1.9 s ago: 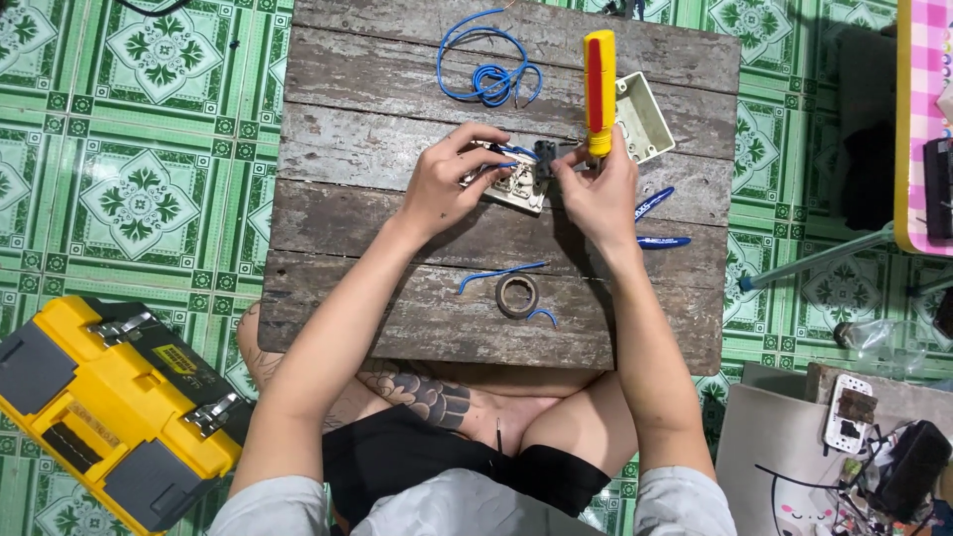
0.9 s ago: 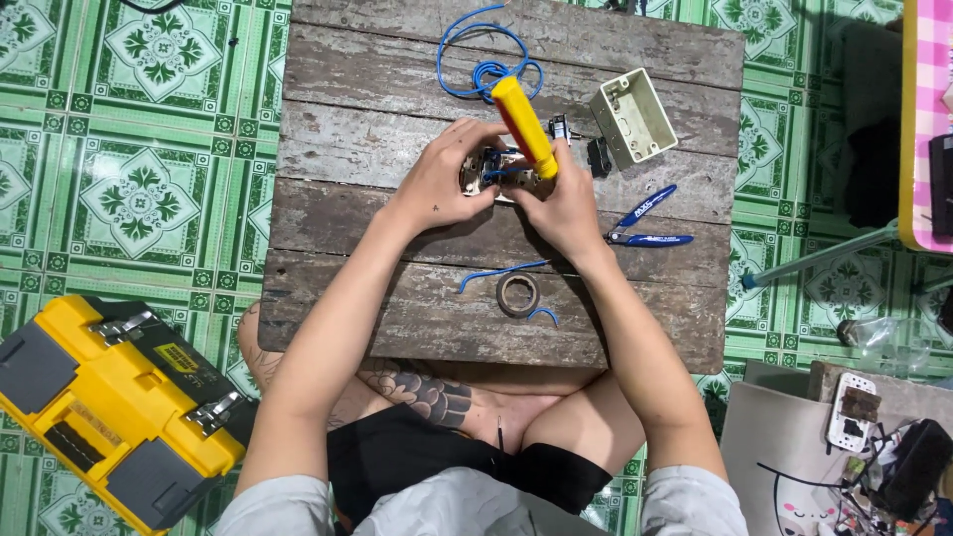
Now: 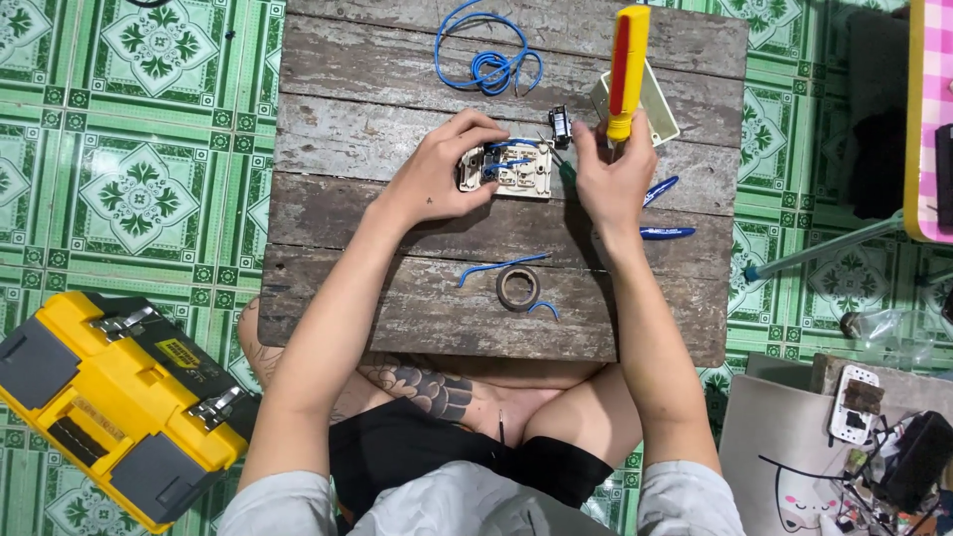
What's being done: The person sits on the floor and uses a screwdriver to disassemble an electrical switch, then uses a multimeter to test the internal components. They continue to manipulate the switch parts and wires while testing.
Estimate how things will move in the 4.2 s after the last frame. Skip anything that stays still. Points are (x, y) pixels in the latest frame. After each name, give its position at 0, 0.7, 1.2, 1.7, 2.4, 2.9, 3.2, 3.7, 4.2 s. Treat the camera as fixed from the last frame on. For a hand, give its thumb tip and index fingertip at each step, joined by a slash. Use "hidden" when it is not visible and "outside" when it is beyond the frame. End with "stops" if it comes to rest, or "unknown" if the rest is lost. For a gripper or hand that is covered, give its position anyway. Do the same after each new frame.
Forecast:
yellow and red screwdriver: (625, 77) (589, 135) (554, 101) (565, 140) (539, 149) (516, 149) (506, 171) (555, 143) (556, 121)
white switch plate: (512, 170) (506, 161) (506, 162) (505, 165) (501, 165) (485, 171) (480, 174) (497, 171) (483, 168)
right hand: (579, 121)/(599, 124) (539, 158)/(536, 134) (553, 155)/(542, 131) (528, 158)/(539, 130) (507, 165)/(519, 149) (518, 172)/(522, 155) (518, 173)/(521, 166) (524, 158)/(530, 160) (509, 150)/(513, 154)

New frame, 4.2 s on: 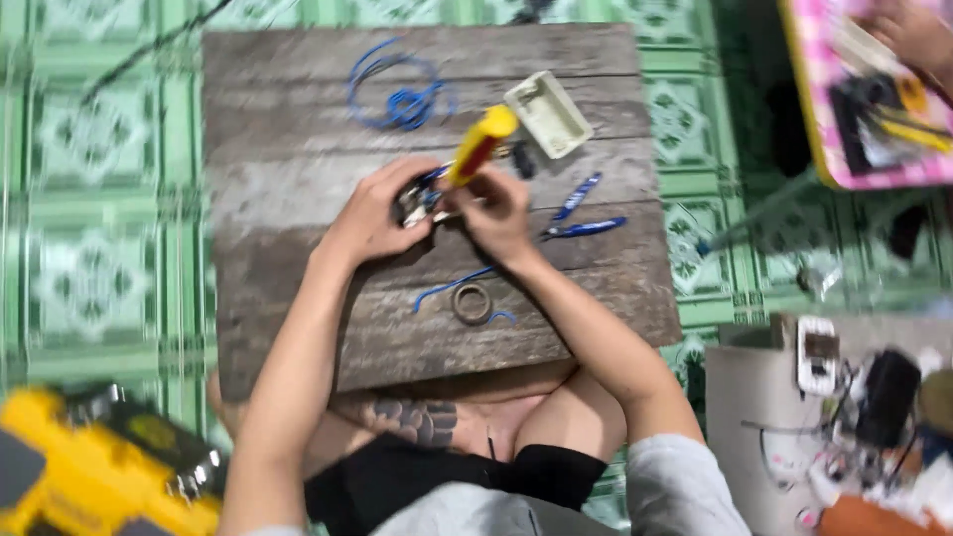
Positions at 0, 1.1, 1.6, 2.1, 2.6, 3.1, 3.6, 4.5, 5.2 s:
yellow and red screwdriver: (478, 147) (485, 150) (456, 168) (443, 166) (440, 167) (463, 141) (460, 151) (438, 152) (438, 140)
white switch plate: (421, 203) (402, 204) (397, 207) (433, 206) (416, 203) (380, 202) (383, 205) (440, 207) (440, 203)
left hand: (432, 221)/(439, 166) (423, 215)/(436, 167) (422, 213)/(439, 165) (433, 215)/(438, 166) (425, 217)/(431, 170) (414, 222)/(420, 172) (415, 220)/(420, 176) (428, 215)/(431, 184) (425, 214)/(425, 185)
right hand: (441, 182)/(445, 185) (441, 185)/(450, 181) (429, 194)/(432, 202) (435, 199)/(442, 195) (418, 200)/(429, 204) (420, 201)/(424, 176) (422, 207)/(421, 175) (433, 192)/(439, 180) (433, 198)/(435, 179)

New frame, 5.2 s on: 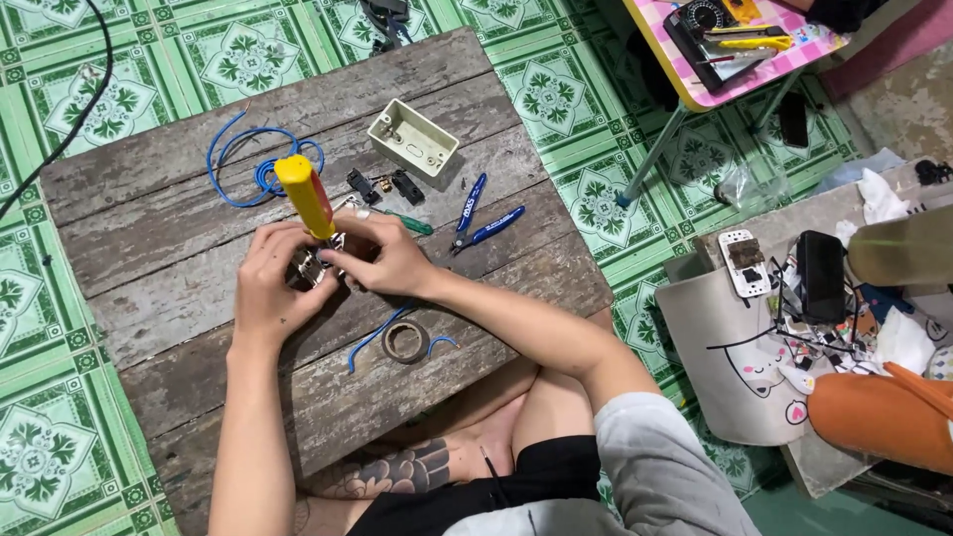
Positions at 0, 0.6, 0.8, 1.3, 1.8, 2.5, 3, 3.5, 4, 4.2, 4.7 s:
yellow and red screwdriver: (305, 198) (313, 208) (320, 192) (350, 154) (348, 131) (310, 162) (346, 141) (447, 106) (458, 94) (469, 96) (411, 131)
white switch plate: (317, 264) (310, 267) (289, 274) (274, 272) (261, 286) stops
black switch module with blue wires: hidden hidden hidden (307, 260) (287, 240) (207, 215) (221, 215) (327, 183) (360, 170) (318, 175) (240, 243)
left hand: (330, 268)/(317, 242) (326, 264)/(311, 240) (328, 271)/(306, 240) (326, 271)/(302, 243) (306, 260)/(271, 223) (203, 240)/(197, 203) (201, 233)/(213, 202) (297, 186)/(335, 186) (335, 174)/(374, 170) (280, 178)/(322, 172) (218, 237)/(211, 240)
right hand: (327, 253)/(319, 235) (325, 244)/(314, 232) (321, 254)/(310, 244) (330, 232)/(317, 216) (363, 198)/(355, 199) (339, 220)/(347, 217) (358, 207)/(361, 202) (407, 165)/(420, 166) (408, 153)/(425, 154) (428, 152)/(433, 159) (400, 188)/(410, 194)

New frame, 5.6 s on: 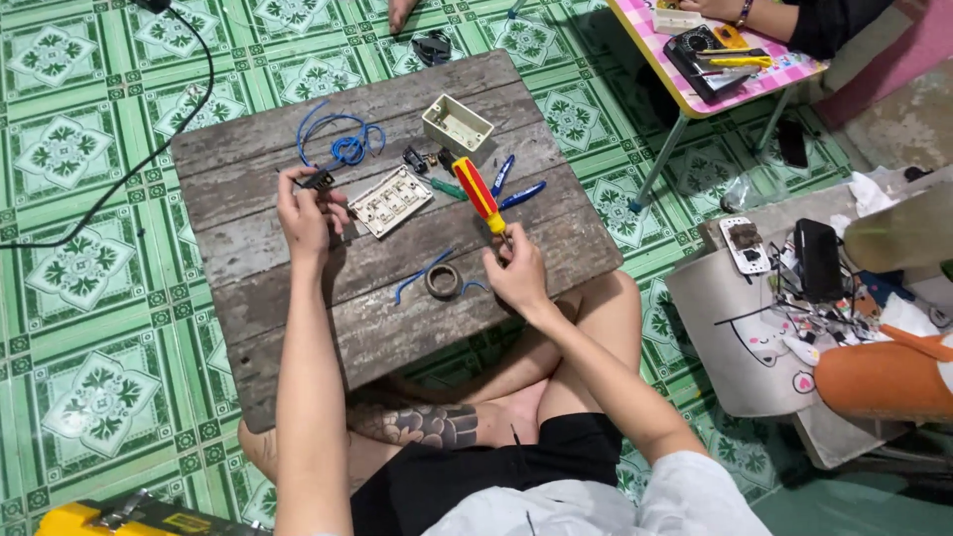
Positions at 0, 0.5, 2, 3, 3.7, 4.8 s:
yellow and red screwdriver: (478, 195) (497, 195) (530, 125) (477, 124) (366, 246) (356, 231)
black switch module with blue wires: (316, 180) (300, 185) (320, 180) (322, 176) (306, 183) (369, 179)
left hand: (308, 188)/(311, 169) (293, 196)/(291, 170) (313, 194)/(282, 155) (336, 179)/(326, 164) (310, 187)/(272, 153) (383, 193)/(367, 164)
right hand: (486, 251)/(495, 246) (485, 242)/(498, 243) (502, 190)/(494, 173) (425, 163)/(434, 159) (416, 228)/(407, 223) (384, 185)/(372, 168)

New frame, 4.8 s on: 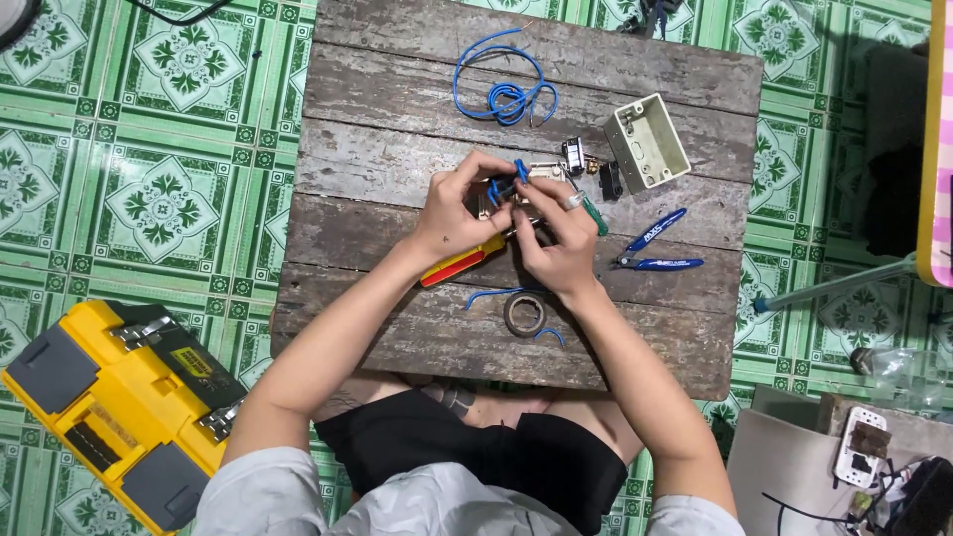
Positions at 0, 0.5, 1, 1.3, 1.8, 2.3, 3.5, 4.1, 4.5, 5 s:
white switch plate: (533, 182) (533, 182) (533, 182) (510, 189) (503, 158) (498, 170) (546, 149) (568, 154) (569, 156) (530, 130)
black switch module with blue wires: (505, 189) (545, 180) (526, 196) (528, 208) (539, 198) (540, 206) (541, 188) (534, 187) (533, 190) (530, 206)
left hand: (510, 206)/(514, 171) (510, 198)/(542, 187) (515, 194)/(525, 185) (511, 212)/(504, 145) (479, 181)/(483, 135) (470, 159)/(487, 153) (521, 197)/(517, 124) (519, 189)/(537, 156) (523, 191)/(537, 154) (496, 176)/(484, 108)
right hand: (517, 206)/(516, 185) (535, 197)/(547, 189) (528, 197)/(529, 206) (543, 193)/(534, 202) (548, 189)/(542, 189) (553, 194)/(547, 196) (552, 183)/(549, 176) (542, 188)/(541, 180) (542, 188)/(542, 183) (537, 191)/(535, 197)

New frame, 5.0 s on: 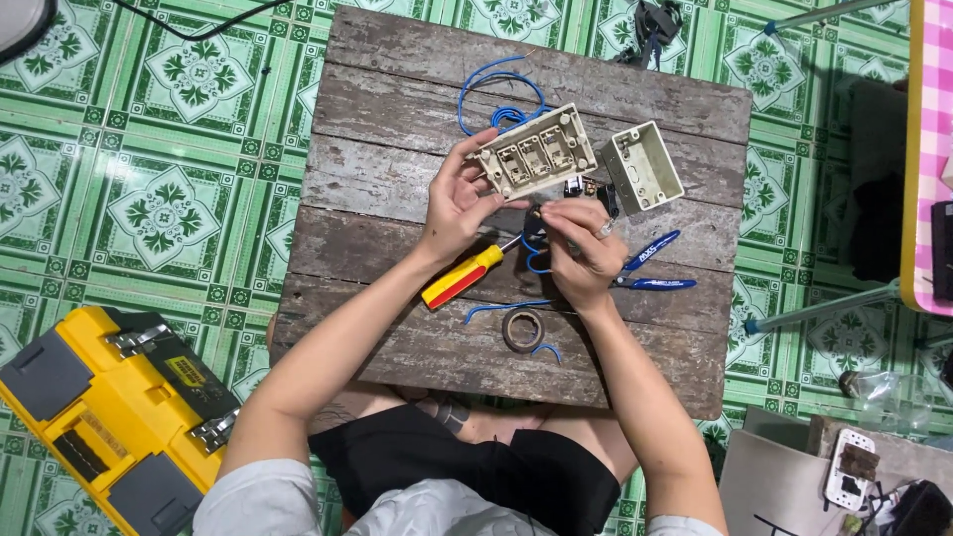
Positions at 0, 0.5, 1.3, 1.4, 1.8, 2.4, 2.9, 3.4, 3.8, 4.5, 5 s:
yellow and red screwdriver: (465, 275) (465, 275) (465, 275) (465, 275) (465, 275) (465, 275) (465, 275) (488, 299) (664, 202) (713, 161) (716, 167)
white switch plate: (536, 152) (553, 165) (573, 185) (575, 184) (577, 182) (572, 188) (502, 162) (500, 181) (505, 195) stops
black switch module with blue wires: (536, 225) (536, 209) (540, 209) (541, 207) (538, 207) (541, 208) (483, 160) (485, 173) (489, 187) stops
left hand: (502, 195)/(493, 130) (523, 202)/(523, 146) (525, 208)/(549, 183) (525, 208)/(549, 183) (529, 209)/(550, 183) (531, 215)/(542, 189) (481, 165)/(470, 127) (482, 177)/(479, 142) (484, 188)/(482, 156) (477, 191)/(472, 164) (487, 182)/(474, 144)
right hand: (543, 211)/(541, 217) (548, 203)/(547, 203) (549, 206)/(555, 204) (550, 205)/(554, 203) (548, 202)/(551, 199) (549, 204)/(558, 208) (563, 202)/(560, 201) (513, 253)/(496, 254) (593, 202)/(604, 192) (644, 173)/(666, 169) (643, 177)/(670, 169)

